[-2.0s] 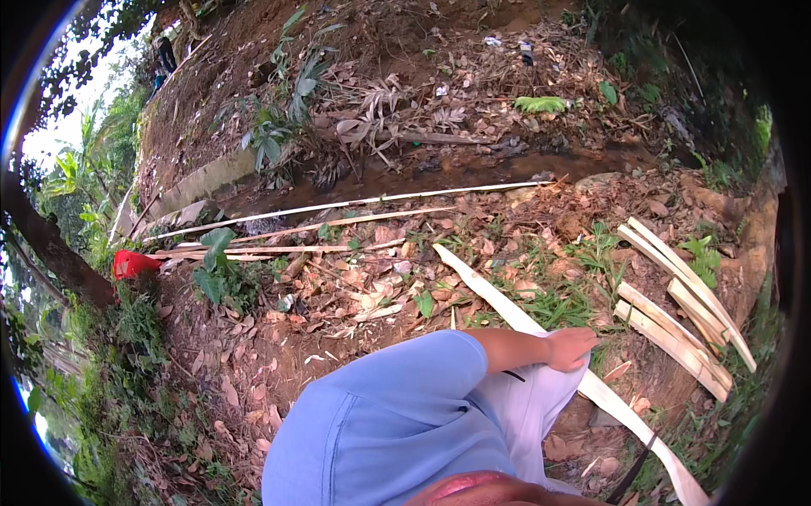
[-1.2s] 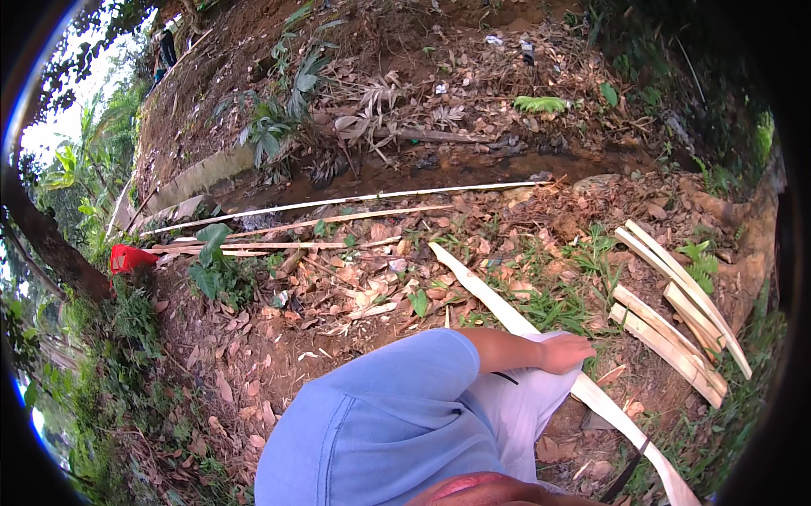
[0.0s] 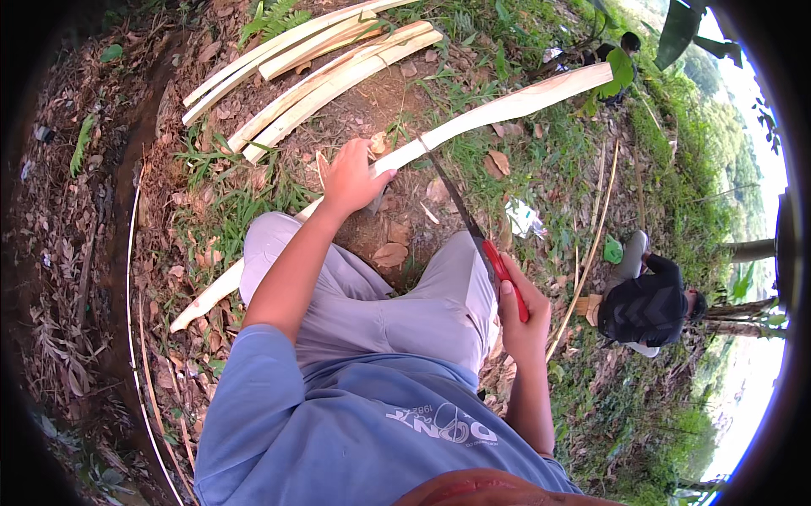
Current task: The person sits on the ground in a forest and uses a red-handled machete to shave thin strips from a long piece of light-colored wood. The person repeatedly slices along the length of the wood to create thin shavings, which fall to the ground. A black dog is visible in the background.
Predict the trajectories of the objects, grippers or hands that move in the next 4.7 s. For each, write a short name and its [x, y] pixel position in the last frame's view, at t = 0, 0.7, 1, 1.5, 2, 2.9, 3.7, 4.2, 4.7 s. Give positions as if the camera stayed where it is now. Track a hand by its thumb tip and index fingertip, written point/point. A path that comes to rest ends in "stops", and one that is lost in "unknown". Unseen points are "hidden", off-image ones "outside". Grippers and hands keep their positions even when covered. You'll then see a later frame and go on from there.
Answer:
red-handled hand saw: [475, 231] [491, 217] [479, 219] [476, 211] [418, 137] [480, 222] [438, 164] [475, 219] [436, 161]
long pale strip of wood: [395, 159] [407, 153] [408, 153] [408, 151] [405, 153] [413, 156] stops
left hand: [390, 169]/[370, 146] [411, 160]/[404, 154] [410, 161]/[404, 154] [409, 159]/[402, 151] [413, 162]/[405, 154] [417, 162]/[410, 150] [414, 165]/[403, 157] stops
right hand: [504, 284]/[505, 261] [533, 277]/[532, 252] [516, 281]/[515, 252] [512, 262]/[511, 235] [440, 172]/[440, 150] [514, 284]/[519, 257] [465, 209]/[465, 187] [513, 283]/[516, 255] [465, 207]/[465, 185]

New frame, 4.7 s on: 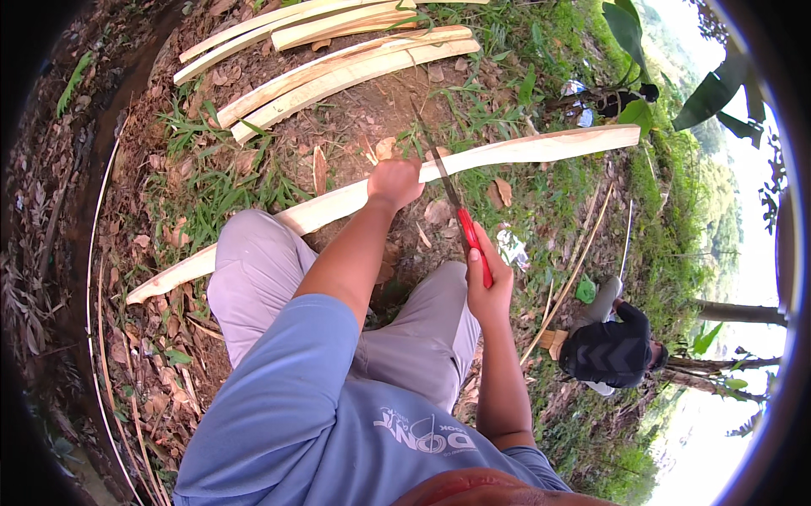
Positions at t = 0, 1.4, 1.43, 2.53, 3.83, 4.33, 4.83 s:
red-handled hand saw: [452, 194] [482, 229] [487, 238] [462, 191] [472, 237] [490, 268] [462, 211]
right hand: [474, 252]/[477, 226] [517, 271]/[514, 246] [519, 276]/[516, 250] [484, 230]/[483, 216] [483, 280]/[488, 254] [508, 318]/[511, 284] [469, 248]/[475, 223]

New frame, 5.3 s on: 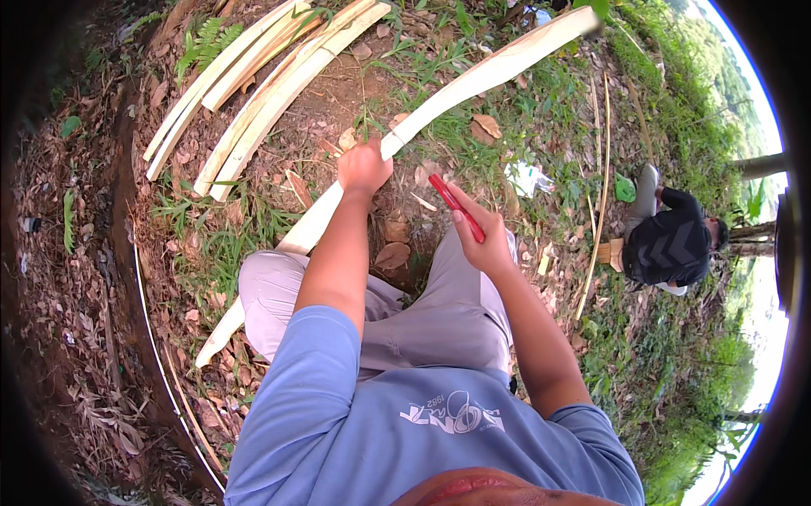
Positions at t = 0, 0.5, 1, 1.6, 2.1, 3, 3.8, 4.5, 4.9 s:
red-handled hand saw: [432, 180] [477, 260] [563, 285] [570, 288] [558, 294] [507, 258] [395, 167] [396, 175] [426, 223]
long pale strip of wood: [385, 148] [385, 145] [375, 137] [365, 142] [389, 159] stops
left hand: [386, 158]/[376, 152] [382, 156]/[373, 140] [371, 151]/[363, 135] [374, 156]/[355, 146] [395, 170]/[382, 165] [393, 165]/[377, 169] stops
right hand: [459, 216]/[455, 188] [493, 304]/[498, 271] [581, 361]/[588, 327] [585, 356]/[590, 328] [575, 353]/[580, 324] [520, 352]/[546, 297] [432, 218]/[432, 189] [431, 227]/[430, 196] [460, 279]/[460, 246]

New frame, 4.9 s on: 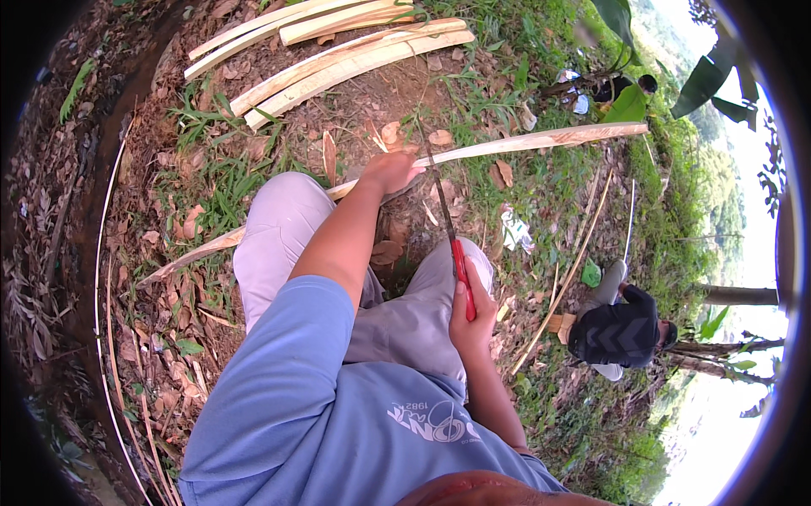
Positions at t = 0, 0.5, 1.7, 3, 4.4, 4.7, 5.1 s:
red-handled hand saw: [450, 228] [455, 273] [445, 177] [472, 257] [437, 173] [435, 164] [437, 162]
long pale strip of wood: [418, 163] [420, 164] [402, 155] [407, 158] [403, 158] [407, 155] [405, 153]
left hand: [425, 170]/[409, 166] [423, 173]/[406, 165] [396, 165]/[394, 156] [401, 166]/[395, 160] [403, 172]/[393, 168] [401, 174]/[389, 170] [391, 166]/[384, 164]
right hand: [461, 286]/[472, 257] [464, 324]/[474, 293] [435, 220]/[448, 194] [459, 319]/[474, 289] [425, 224]/[437, 193] [423, 215]/[434, 183] [426, 208]/[436, 180]

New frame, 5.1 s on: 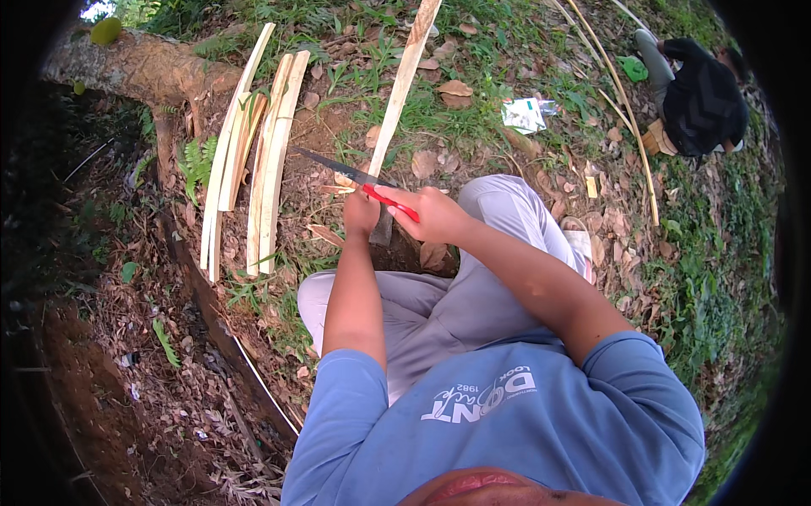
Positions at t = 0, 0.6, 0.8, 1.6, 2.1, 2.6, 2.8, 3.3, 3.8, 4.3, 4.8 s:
red-handled hand saw: [361, 180] [433, 223] [414, 234] [365, 184] [369, 183] [405, 204] [401, 205] [376, 188] [437, 209] [425, 232] [423, 219]
right hand: [394, 214]/[376, 189] [488, 281]/[466, 246] [464, 294]/[443, 257] [401, 221]/[383, 195] [405, 216]/[389, 191] [446, 245]/[427, 215] [450, 256]/[427, 225] [413, 222]/[396, 194] [486, 277]/[468, 238] [481, 289]/[459, 258] [470, 275]/[452, 241]

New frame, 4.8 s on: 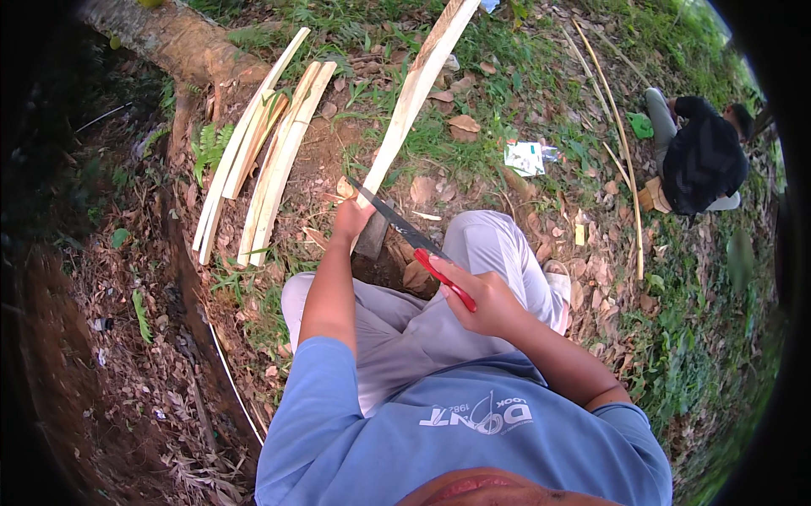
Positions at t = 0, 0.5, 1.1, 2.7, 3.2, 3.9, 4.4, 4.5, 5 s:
red-handled hand saw: [412, 237] [406, 229] [387, 223] [419, 239] [427, 240] [399, 227] [404, 229] [378, 203] [387, 211]
right hand: [446, 294]/[435, 261] [440, 281]/[429, 247] [421, 259]/[408, 230] [459, 275]/[443, 249] [462, 282]/[446, 252] [435, 275]/[420, 244] [436, 272]/[421, 240] [412, 248]/[397, 218] [427, 256]/[410, 227]

